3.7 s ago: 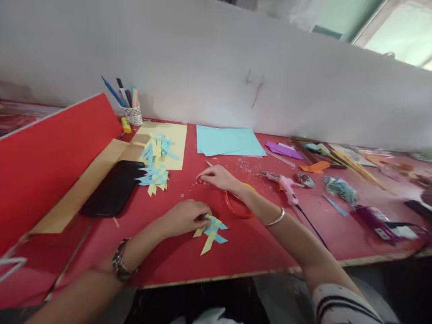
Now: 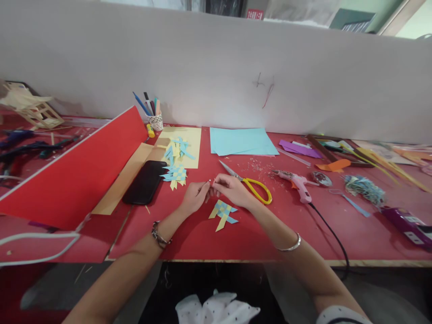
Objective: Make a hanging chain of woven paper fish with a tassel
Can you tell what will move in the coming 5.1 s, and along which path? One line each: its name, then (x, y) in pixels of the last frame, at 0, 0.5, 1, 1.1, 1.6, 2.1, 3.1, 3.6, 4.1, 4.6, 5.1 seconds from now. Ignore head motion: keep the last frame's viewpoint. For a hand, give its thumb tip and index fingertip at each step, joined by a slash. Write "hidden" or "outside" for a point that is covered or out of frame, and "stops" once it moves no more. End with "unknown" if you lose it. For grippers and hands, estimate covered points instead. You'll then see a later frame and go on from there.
pink hot glue gun: (298, 182) (298, 182) (298, 182) (298, 182) (299, 180) (305, 178) hidden hidden (298, 158) (289, 160) (284, 162)
left hand: (209, 182)/(209, 197) (217, 193)/(211, 204) (215, 191)/(208, 203) (216, 191)/(208, 204) (207, 191)/(209, 189) (198, 191)/(200, 195) (195, 195)/(194, 200) (200, 187)/(198, 192) (200, 179)/(198, 180) (201, 189)/(200, 194) (200, 188)/(200, 191)
right hand: (213, 185)/(216, 190) (288, 163)/(286, 172) unknown

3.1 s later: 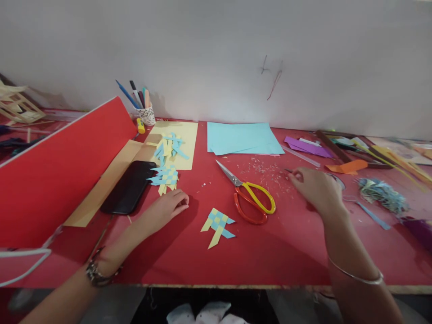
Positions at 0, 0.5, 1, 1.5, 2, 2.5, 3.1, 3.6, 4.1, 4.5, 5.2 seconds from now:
blue and yellow woven paper fish: (217, 221) (217, 221) (217, 221) (217, 221) (217, 221) (217, 221) (217, 224) (229, 229) (224, 227) (221, 223) (221, 222)
pink hot glue gun: hidden hidden (309, 161) (298, 163) (292, 165) (297, 175) (290, 178) (290, 178) (290, 178) (290, 178) (296, 176)
left hand: (187, 204)/(185, 208) (193, 193)/(191, 198) (192, 184)/(191, 185) (194, 196)/(193, 201) (192, 195)/(192, 198) (192, 194)/(192, 197) (188, 184)/(188, 186) (189, 185)/(189, 186) (188, 184)/(188, 186) (189, 184)/(191, 185) (179, 176)/(181, 174)

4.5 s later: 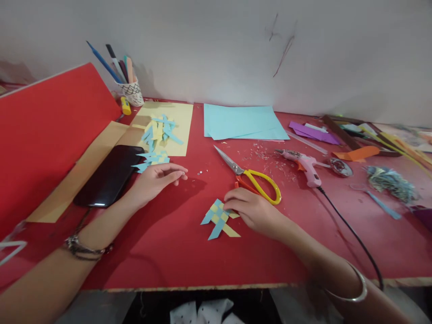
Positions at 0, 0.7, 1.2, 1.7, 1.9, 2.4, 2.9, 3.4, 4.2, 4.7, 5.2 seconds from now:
pink hot glue gun: (306, 163) (304, 163) (305, 144) (255, 169) (250, 172) (248, 173) (248, 173) (258, 161) (285, 162) stops
tiny googly eye: hidden (172, 161) (163, 155) (162, 154) (162, 154) (163, 154) (165, 156) (176, 165) hidden hidden (214, 204)
left hand: (181, 172)/(185, 172) (170, 162)/(172, 160) (159, 157)/(162, 154) (159, 155)/(161, 154) (158, 155)/(161, 154) (164, 153)/(163, 155) (164, 155)/(165, 155) (175, 166)/(175, 164) (210, 201)/(213, 202) (213, 204)/(216, 204) (214, 207)/(212, 205)
right hand: (239, 204)/(224, 214) (309, 174)/(307, 177) (299, 161)/(302, 163) (252, 188)/(258, 172) (249, 189)/(255, 175) (250, 187)/(252, 175) (251, 187)/(253, 175) (258, 178)/(265, 169) (228, 232)/(221, 226) (229, 234)/(219, 226) (228, 231)/(218, 220)

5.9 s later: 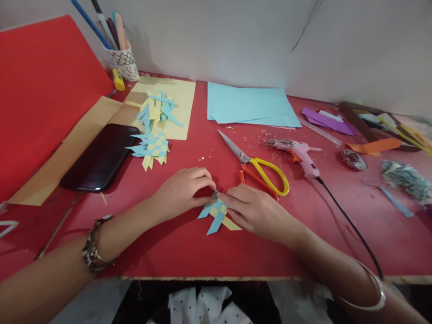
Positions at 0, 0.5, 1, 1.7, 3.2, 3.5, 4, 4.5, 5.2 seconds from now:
left hand: (217, 199)/(213, 193) (216, 199)/(219, 189) (214, 199)/(217, 190) (214, 198)/(217, 191) (217, 195)/(214, 201) (217, 194)/(214, 199) (218, 200)/(214, 201) (218, 197)/(214, 204) (219, 206)/(215, 209)
right hand: (227, 209)/(217, 199) (231, 207)/(220, 199) (225, 211)/(216, 196) (226, 211)/(215, 197) (235, 199)/(226, 186) (228, 204)/(227, 196) (231, 198)/(233, 206) (231, 198)/(234, 206) (234, 200)/(233, 201)

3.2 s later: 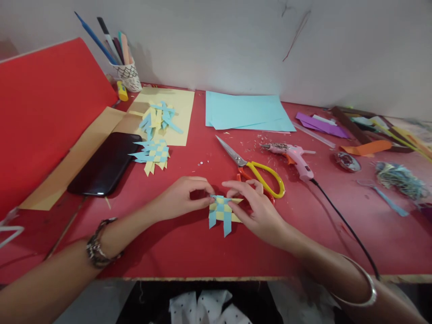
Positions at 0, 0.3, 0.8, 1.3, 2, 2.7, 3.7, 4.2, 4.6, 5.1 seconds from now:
blue and yellow woven paper fish: (221, 209) (221, 205) (222, 206) (221, 205) (221, 205) (222, 197) (218, 192) (222, 191) (221, 187) (200, 141)
tiny googly eye: hidden hidden hidden hidden (212, 198) (213, 191) (207, 185) (211, 184) (210, 181) (192, 133)
left hand: (215, 198)/(212, 203) (215, 196)/(212, 201) (215, 202)/(212, 203) (216, 199)/(212, 206) (217, 208)/(213, 211) (218, 206)/(214, 212) (218, 204)/(212, 218) (216, 199)/(214, 211) (216, 198)/(207, 213) (193, 151)/(186, 166)
right hand: (232, 201)/(223, 188) (226, 206)/(225, 198) (228, 200)/(230, 208) (228, 200)/(231, 207) (231, 202)/(230, 203) (227, 206)/(220, 205) (227, 209)/(225, 213) (225, 209)/(223, 218) (227, 207)/(225, 217) (234, 203)/(234, 214)

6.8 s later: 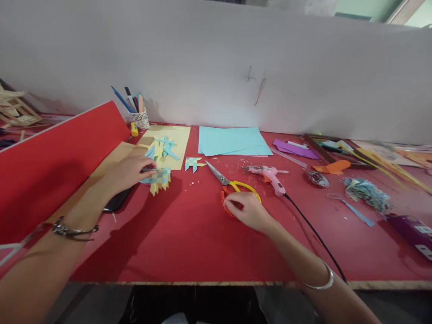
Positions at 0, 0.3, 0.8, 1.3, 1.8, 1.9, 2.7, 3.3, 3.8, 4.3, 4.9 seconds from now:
pink hot glue gun: (269, 174) (269, 174) (269, 174) (269, 172) (269, 173) (270, 173) (270, 173) (268, 161) (236, 182) stops
blue and yellow woven paper fish: (161, 176) (176, 179) (153, 166) (195, 194) (196, 209) stops
small stack of woven paper fish: (158, 181) (174, 186) (158, 172) stops
left hand: (156, 171)/(155, 171) (168, 173)/(165, 175) (144, 161)/(145, 164) (185, 188)/(184, 193) (191, 184)/(192, 183) (191, 184)/(192, 184) (191, 179)/(187, 185) (187, 172)/(182, 179) (189, 178)/(187, 182) (197, 187)/(195, 191) (199, 189)/(196, 194)
right hand: (227, 201)/(227, 212) (235, 193)/(234, 203) (235, 192)/(235, 201) (272, 173)/(275, 176) (269, 176)/(273, 181) (269, 177)/(273, 180) (270, 176)/(273, 186) (255, 174)/(263, 176) (232, 198)/(237, 187) stops

